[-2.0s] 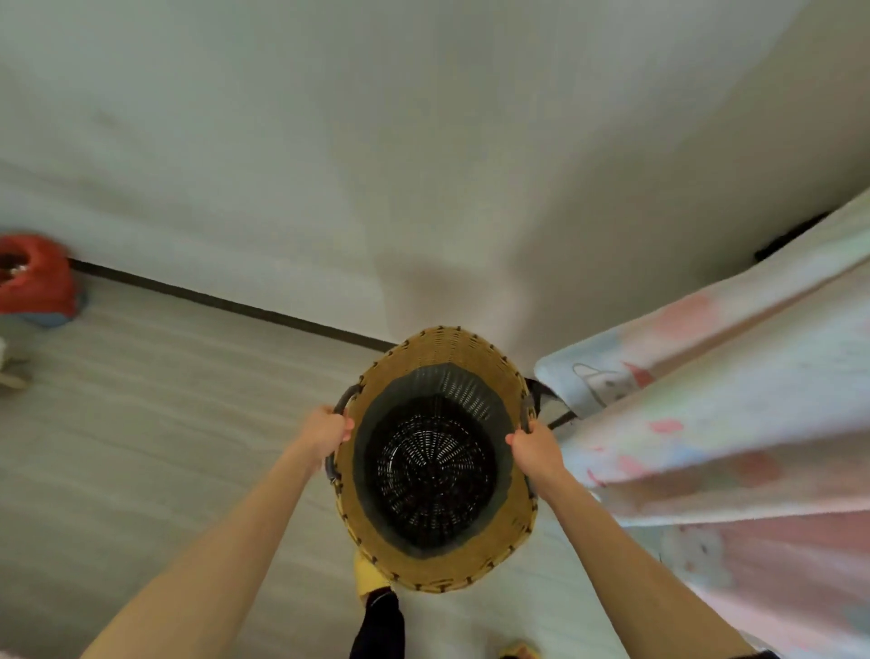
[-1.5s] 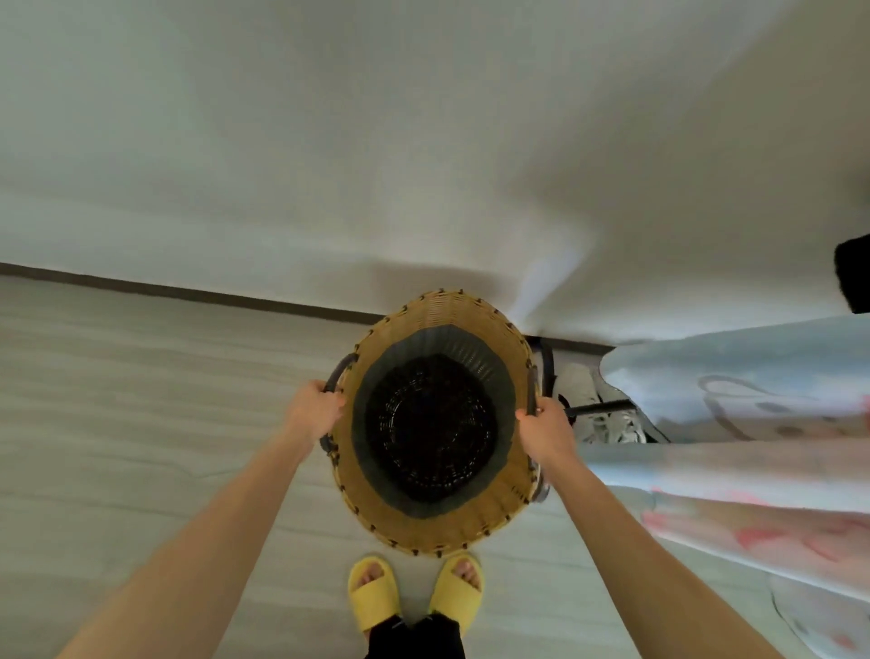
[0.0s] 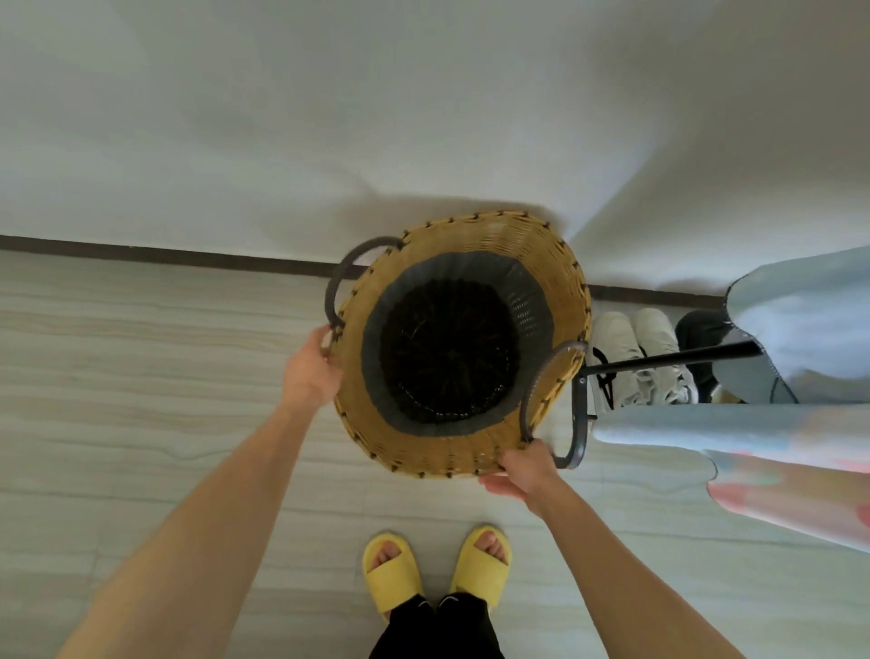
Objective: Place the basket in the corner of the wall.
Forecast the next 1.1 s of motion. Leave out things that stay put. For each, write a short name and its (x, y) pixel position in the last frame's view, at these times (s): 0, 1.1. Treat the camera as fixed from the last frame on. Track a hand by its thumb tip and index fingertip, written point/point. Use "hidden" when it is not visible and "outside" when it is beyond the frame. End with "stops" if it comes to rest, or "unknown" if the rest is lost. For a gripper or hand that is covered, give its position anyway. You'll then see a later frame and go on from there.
woven basket with two handles: (457, 345) (439, 337)
left hand: (338, 356)/(330, 331) (351, 407)/(321, 392)
right hand: (506, 462)/(508, 451) (533, 420)/(561, 402)

